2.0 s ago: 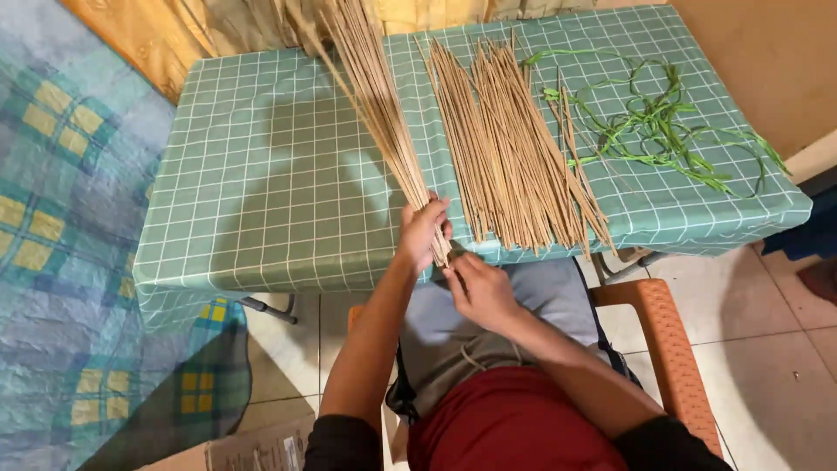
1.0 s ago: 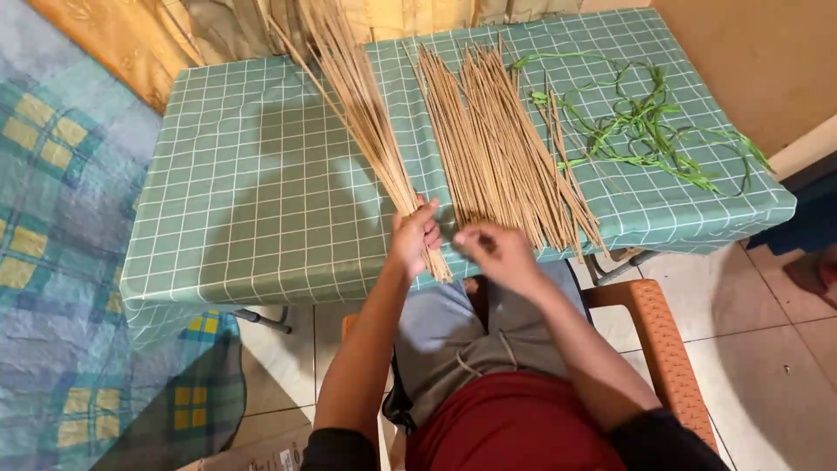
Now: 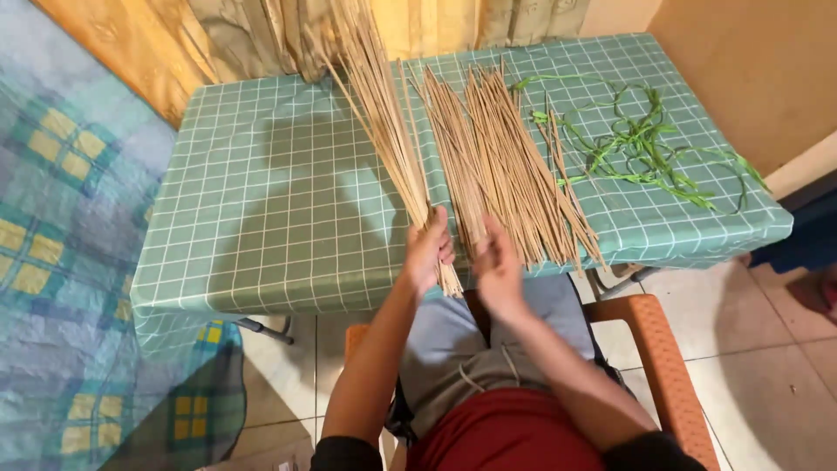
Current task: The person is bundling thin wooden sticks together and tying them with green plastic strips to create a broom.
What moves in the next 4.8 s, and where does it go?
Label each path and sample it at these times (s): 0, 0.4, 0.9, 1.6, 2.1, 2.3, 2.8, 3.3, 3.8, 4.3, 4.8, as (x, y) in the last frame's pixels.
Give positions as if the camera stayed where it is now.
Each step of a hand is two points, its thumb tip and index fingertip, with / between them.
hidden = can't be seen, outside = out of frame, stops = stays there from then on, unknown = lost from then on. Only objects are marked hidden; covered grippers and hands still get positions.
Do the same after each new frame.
large bundle of wooden sticks: (395, 150) (403, 153) (342, 172) (340, 156) (339, 157) (344, 156) (334, 147) (332, 161) (327, 167) (298, 198) (305, 204)
green plastic strip: hidden hidden hidden hidden (627, 149) (644, 127) (550, 126) (494, 175) (465, 177) (469, 169) (470, 172)
left hand: (448, 210)/(444, 233) (457, 210)/(444, 222) (429, 208)/(417, 216) (437, 223)/(422, 227) (431, 221)/(415, 226) (440, 223)/(422, 228) (444, 221)/(419, 197) (417, 211)/(427, 246) (430, 218)/(438, 249) (463, 228)/(470, 223) (436, 222)/(448, 225)
right hand: (485, 245)/(484, 222) (461, 271)/(455, 256) (500, 263)/(474, 249) (560, 189)/(567, 174) (609, 170)/(614, 164) (648, 116)/(648, 116) (539, 146)/(538, 132) (486, 214)/(498, 184) (470, 250)/(452, 227) (491, 238)/(477, 213) (494, 234)/(470, 212)

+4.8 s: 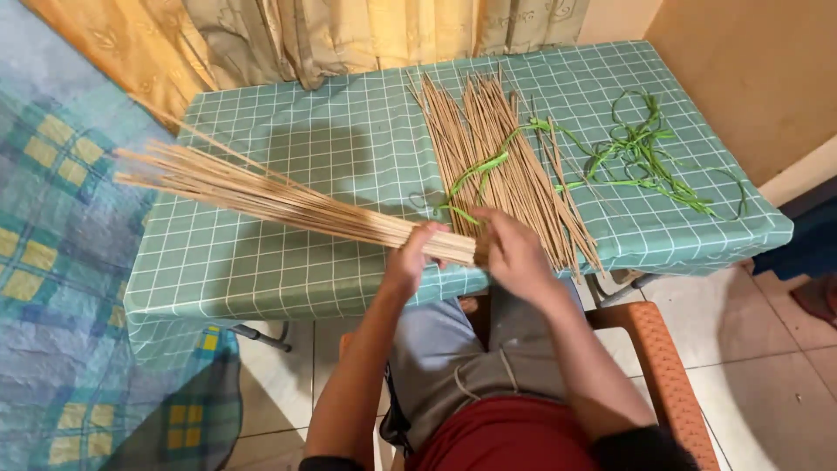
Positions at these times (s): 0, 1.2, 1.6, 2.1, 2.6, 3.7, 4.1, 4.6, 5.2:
large bundle of wooden sticks: (303, 209) (287, 232) (288, 234) (329, 184) (295, 158) (316, 192) (291, 218) (302, 227) (313, 226)
green plastic strip: (468, 177) (484, 152) (492, 125) (488, 127) (486, 139) (509, 191) (488, 190) (479, 217) (475, 232)
left hand: (435, 227)/(447, 230) (399, 218)/(414, 217) (414, 218)/(426, 213) (477, 153)/(503, 155) (459, 154)/(471, 160) (482, 190)/(494, 192) (468, 193)/(478, 194) (465, 224)/(477, 225) (458, 235)/(465, 232)
right hand: (493, 239)/(469, 217) (502, 175)/(508, 164) (518, 147)/(518, 142) (514, 192)/(513, 187) (522, 178)/(515, 182) (532, 176)/(528, 173) (509, 234)/(504, 236) (502, 260)/(494, 260) (495, 225)/(488, 229)

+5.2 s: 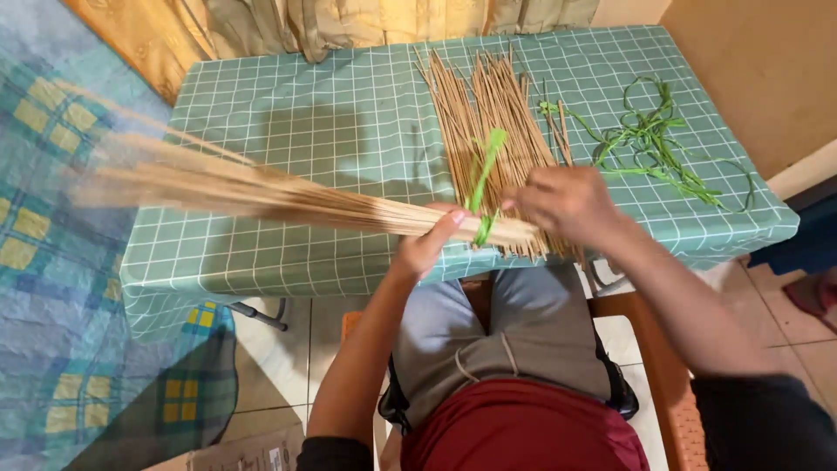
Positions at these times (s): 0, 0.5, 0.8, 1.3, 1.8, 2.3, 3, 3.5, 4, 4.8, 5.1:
large bundle of wooden sticks: (314, 204) (332, 184) (277, 222) (291, 201) (288, 223) (296, 208) (271, 201) (275, 183) (286, 180) (281, 180) (276, 192)
green plastic strip: (481, 216) (491, 248) (463, 205) (479, 223) (482, 224) (473, 222) (477, 226) (474, 229) (467, 236) (468, 236) (472, 226)
left hand: (464, 219)/(470, 216) (469, 231)/(480, 232) (441, 201)/(446, 198) (466, 223)/(465, 202) (471, 216)/(462, 208) (460, 209)/(454, 205) (474, 229)/(465, 220) (472, 219)/(462, 219) (461, 213)/(453, 215) (477, 226)/(464, 231) (488, 227)/(474, 235)
right hand: (502, 210)/(495, 214) (518, 206)/(505, 211) (491, 264)/(477, 261) (492, 213)/(482, 207) (493, 207)/(525, 185) (485, 215)/(488, 207) (478, 230)/(522, 183) (480, 228)/(470, 221) (486, 239)/(459, 225) (480, 241)/(481, 222) (489, 229)/(484, 214)

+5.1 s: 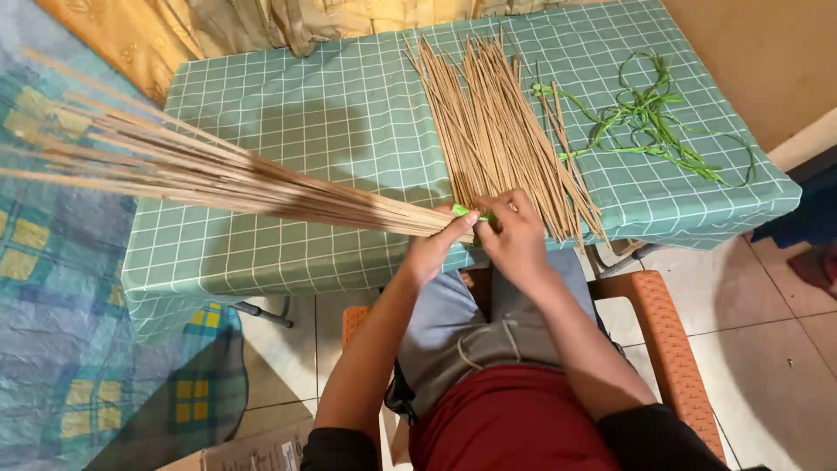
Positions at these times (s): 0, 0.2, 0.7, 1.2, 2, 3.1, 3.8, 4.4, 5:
large bundle of wooden sticks: (268, 190) (263, 203) (264, 196) (261, 199) (281, 131) (648, 50) (608, 101) (587, 111) (587, 118)
green plastic strip: (468, 215) (474, 217) (472, 218) (468, 223) (462, 234) (663, 152) (627, 176) (626, 182) (625, 190)
left hand: (484, 216)/(470, 224) (484, 222)/(478, 224) (479, 220)/(472, 222) (447, 199)/(455, 207) (439, 196)/(433, 216) (430, 195)/(425, 175) (419, 191)/(420, 180) (421, 191)/(423, 183) (423, 193)/(428, 190)
right hand: (485, 217)/(479, 202) (493, 218)/(482, 197) (486, 219)/(473, 207) (480, 211)/(479, 198) (492, 217)/(487, 195) (641, 161)/(667, 115) (618, 182)/(628, 155) (609, 185)/(612, 168) (558, 175)/(562, 184)

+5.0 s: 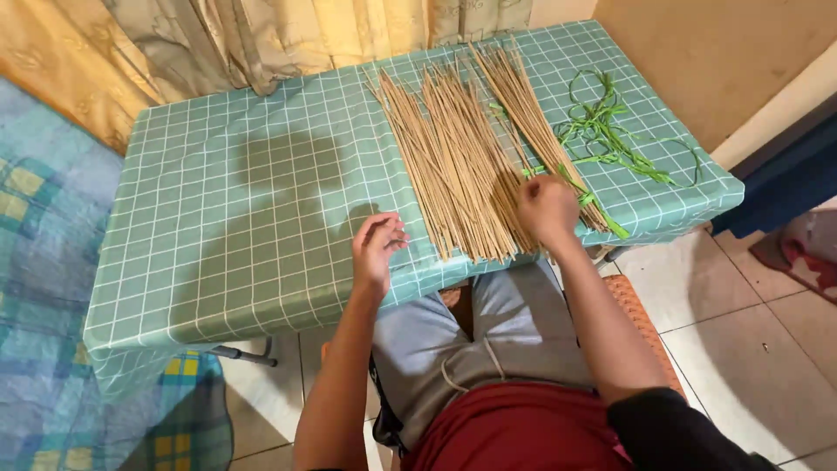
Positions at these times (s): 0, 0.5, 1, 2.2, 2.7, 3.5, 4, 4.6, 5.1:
small bunch of wooden sticks: hidden (413, 236) (318, 256) (324, 252) (315, 260) (314, 260) (316, 256) (328, 258) (322, 260)
left hand: (390, 223)/(396, 220) (406, 222)/(417, 221) (368, 214)/(393, 237) (374, 217)/(398, 212) (359, 215)/(394, 236) (364, 217)/(395, 223) (369, 217)/(395, 210) (368, 218)/(405, 231) (361, 216)/(394, 235)
right hand: (519, 193)/(524, 201) (445, 240)/(442, 242) (457, 226)/(460, 221) (466, 221)/(464, 223) (469, 216)/(470, 211) (533, 194)/(534, 168) (517, 188)/(524, 169) (484, 202)/(501, 187) (474, 219)/(471, 217)

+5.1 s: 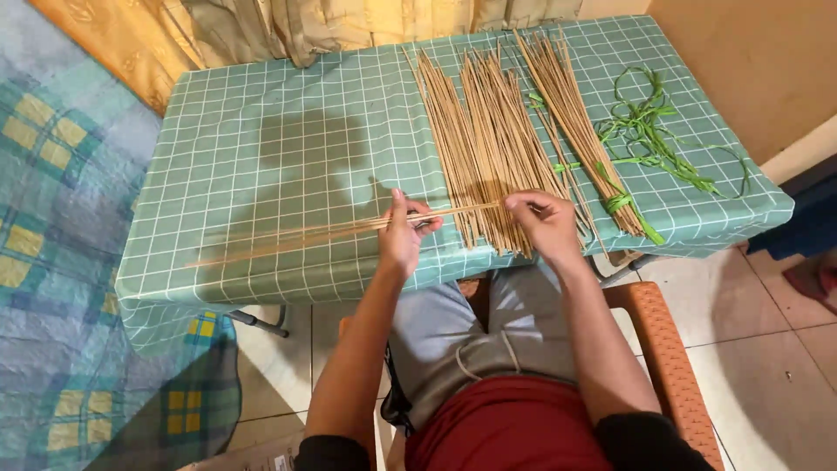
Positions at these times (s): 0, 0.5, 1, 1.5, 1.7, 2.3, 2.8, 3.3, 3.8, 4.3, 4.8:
small bunch of wooden sticks: (351, 232) (346, 169) (390, 152) (408, 154) (400, 149) (391, 156) (373, 160) (384, 145) (395, 145) (400, 152) (364, 146)
left hand: (392, 192)/(423, 214) (428, 198)/(432, 201) (400, 193)/(421, 199) (415, 195)/(436, 191) (419, 197)/(435, 199) (407, 198)/(424, 196) (391, 193)/(410, 194) (397, 191)/(423, 191) (405, 195)/(429, 191) (419, 198)/(438, 215) (378, 194)/(407, 212)
right hand: (508, 205)/(505, 202) (482, 242)/(468, 236) (512, 214)/(523, 211) (544, 196)/(544, 197) (518, 198)/(523, 177) (437, 259)/(429, 237) (440, 279)/(450, 259) (503, 212)/(511, 212) (546, 203)/(551, 174) (444, 255)/(438, 242) (438, 292)/(438, 275)

